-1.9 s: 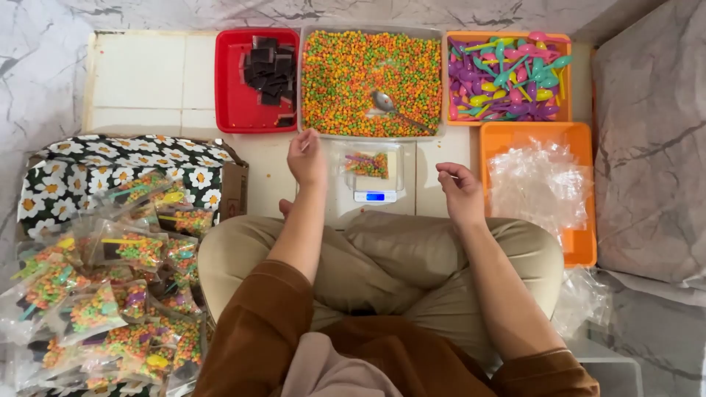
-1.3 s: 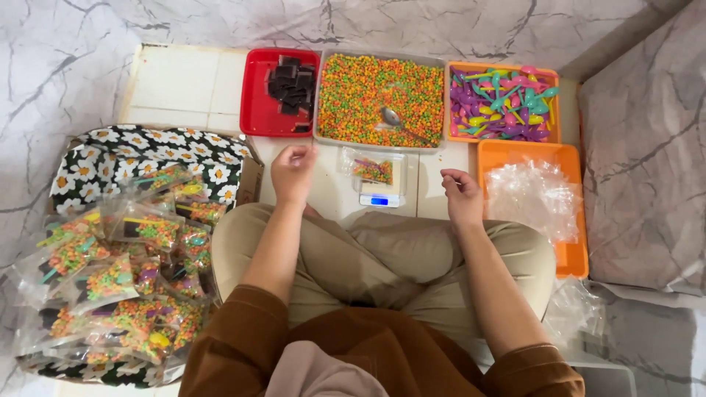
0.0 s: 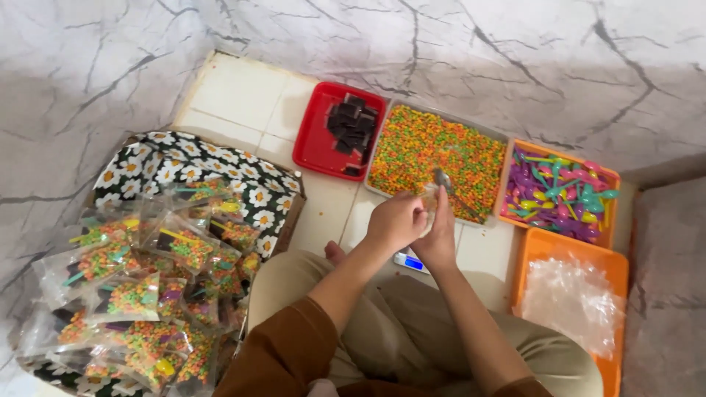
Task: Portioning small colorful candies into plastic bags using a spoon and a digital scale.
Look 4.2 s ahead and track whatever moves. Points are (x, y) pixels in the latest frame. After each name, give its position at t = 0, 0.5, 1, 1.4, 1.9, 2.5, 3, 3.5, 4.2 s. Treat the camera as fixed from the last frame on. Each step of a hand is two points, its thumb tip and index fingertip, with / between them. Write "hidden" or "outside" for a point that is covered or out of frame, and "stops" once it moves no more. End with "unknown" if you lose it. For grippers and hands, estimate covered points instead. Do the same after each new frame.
clear plastic candy bag: (426, 212) (399, 168) (394, 163) (402, 183) (433, 247) (447, 295) (469, 310) (470, 373) (477, 379)
dark chocolate sachet: hidden hidden hidden (385, 156) (432, 242) (446, 289) (471, 313) hidden hidden
left hand: (425, 215)/(419, 214) (346, 168)/(347, 156) (353, 158)/(351, 141) (379, 157)/(378, 146) (423, 244)/(427, 239) (440, 287)/(447, 251) (473, 352)/(470, 279) (478, 358)/(484, 342) (489, 366)/(497, 358)
right hand: (400, 228)/(445, 188) (381, 177)/(407, 152) (378, 172)/(401, 147) (382, 192)/(408, 163) (408, 252)/(438, 218) (423, 301)/(458, 268) (439, 304)/(497, 280) (483, 346)/(487, 332) (488, 349)/(492, 345)

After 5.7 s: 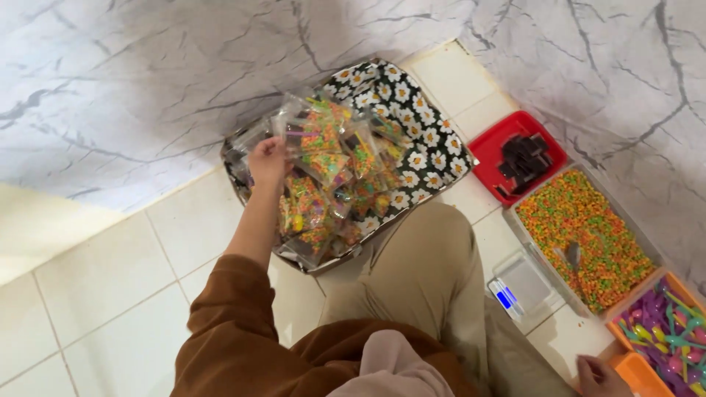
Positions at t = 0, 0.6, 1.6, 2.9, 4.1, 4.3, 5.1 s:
clear plastic candy bag: (309, 132) (308, 112) stops
clear plastic candy bag: hidden hidden hidden outside (630, 354) (619, 356) (643, 367)
left hand: (280, 143)/(282, 141) (286, 155)/(276, 152) (528, 188)/(546, 167) (564, 272)/(572, 262) (622, 362)/(688, 354) (613, 359)/(660, 356) (608, 365)/(686, 367)
right hand: (581, 361)/(581, 360) (492, 304)/(501, 318) (564, 322)/(554, 321) outside (619, 354)/(626, 344) (594, 354)/(613, 340) (623, 361)/(637, 350)

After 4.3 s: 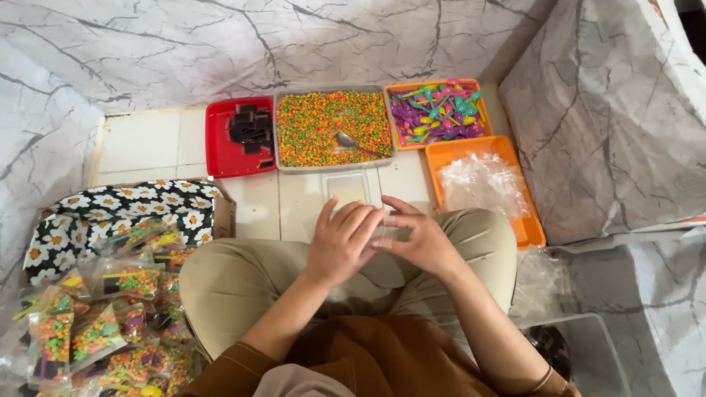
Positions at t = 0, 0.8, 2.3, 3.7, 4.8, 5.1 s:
clear plastic candy bag: (382, 232) (413, 204) (415, 121) (300, 155) (312, 151) (320, 150)
metal spoon: (354, 144) (354, 144) (354, 144) (353, 153) (339, 130) (329, 126)
small purple plastic spoon: hidden hidden (439, 106) (299, 160) hidden hidden
left hand: (384, 236)/(386, 209) (406, 224)/(418, 181) (427, 134)/(413, 105) (314, 158)/(293, 143) (326, 159)/(302, 139) (332, 156)/(311, 135)
right hand: (374, 247)/(372, 225) (403, 216)/(402, 199) (446, 105)/(454, 97) (381, 157)/(385, 157) (369, 110)/(360, 116) (345, 109)/(341, 116)

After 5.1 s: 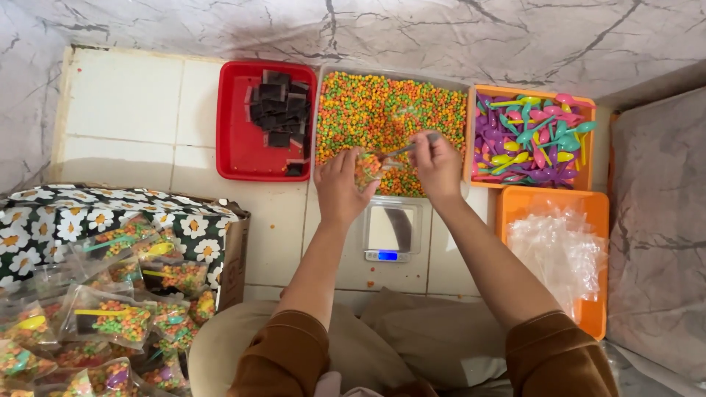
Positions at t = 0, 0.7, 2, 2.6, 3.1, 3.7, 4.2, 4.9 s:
clear plastic candy bag: (365, 170) (346, 156) (360, 156) (353, 152) (360, 155) (372, 155) (355, 151) (363, 152)
metal spoon: (389, 156) (414, 181) (411, 131) (401, 173) (415, 148) (405, 132) (412, 169) (425, 143)
left hand: (379, 182)/(359, 147) (368, 159)/(334, 135) (381, 166)/(350, 133) (377, 157)/(341, 127) (383, 160)/(352, 130) (389, 165)/(356, 129) (378, 153)/(344, 127) (384, 158)/(353, 128)
right hand: (420, 136)/(410, 142) (430, 173)/(424, 179) (468, 130)/(454, 127) (422, 171)/(412, 171) (472, 144)/(460, 146) (446, 121)/(435, 124) (450, 173)/(441, 171) (489, 136)/(475, 139)

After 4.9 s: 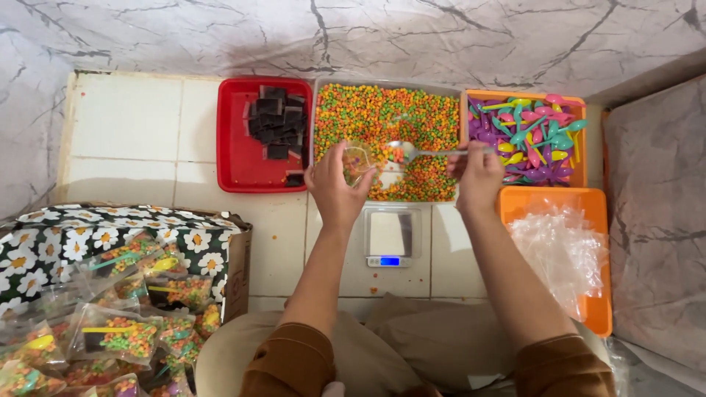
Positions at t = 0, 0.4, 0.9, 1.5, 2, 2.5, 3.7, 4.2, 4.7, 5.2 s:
clear plastic candy bag: (356, 164) (349, 163) (349, 177) (377, 320) (398, 306) (367, 225) (371, 262) (371, 262) (371, 262) (371, 241)
metal spoon: (417, 152) (406, 130) (409, 172) (399, 167) stops
small purple plastic spoon: hidden hidden hidden hidden hidden (359, 224) (366, 263) (366, 263) (366, 263) hidden
left hand: (377, 168)/(345, 142) (373, 165)/(335, 137) (342, 164)/(326, 133) (388, 336)/(403, 263) (395, 307)/(392, 294) (344, 220)/(341, 219) (285, 258)/(283, 260) (299, 247)/(292, 248) (306, 226)/(300, 227) (351, 228)/(338, 224)
right hand: (477, 142)/(464, 146) (452, 123)/(441, 128) (449, 193)/(464, 190) (406, 310)/(401, 305) (428, 297)/(434, 281) (456, 257)/(457, 246) (469, 270)/(469, 255) (472, 270)/(474, 259) (471, 269)/(474, 259) (468, 273)/(469, 264)

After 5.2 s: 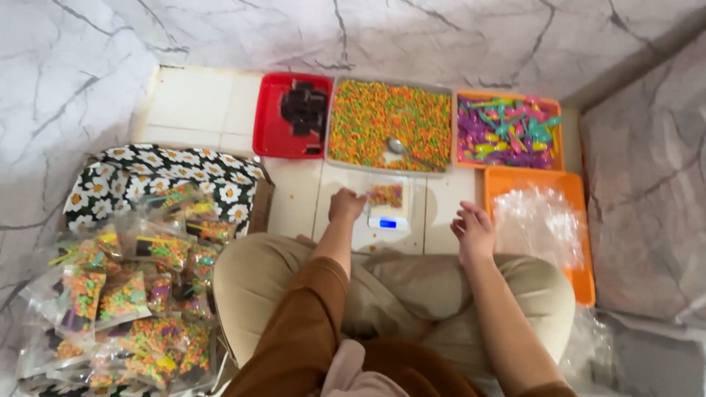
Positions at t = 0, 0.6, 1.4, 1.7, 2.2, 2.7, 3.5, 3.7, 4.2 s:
clear plastic candy bag: (383, 196) (378, 145) (373, 130) (375, 128) (417, 165) (424, 253) (458, 271) (463, 289) (450, 315)
dark chocolate sachet: hidden hidden (309, 122) (305, 124) (413, 150) (419, 246) (449, 257) hidden hidden
left hand: (365, 195)/(354, 195) (389, 160)/(383, 159) (329, 133)/(315, 125) (324, 132)/(311, 127) (408, 153)/(409, 146) (419, 233)/(421, 197) (451, 278)/(447, 240) (450, 281)/(458, 267) (441, 281)/(448, 269)
right hand: (463, 210)/(464, 203) (368, 175)/(386, 133) (360, 147)/(379, 128) (363, 144)/(383, 127) (399, 172)/(422, 149) (405, 240)/(423, 221) (415, 254)/(471, 230) (433, 282)/(477, 242) (445, 275)/(453, 262)

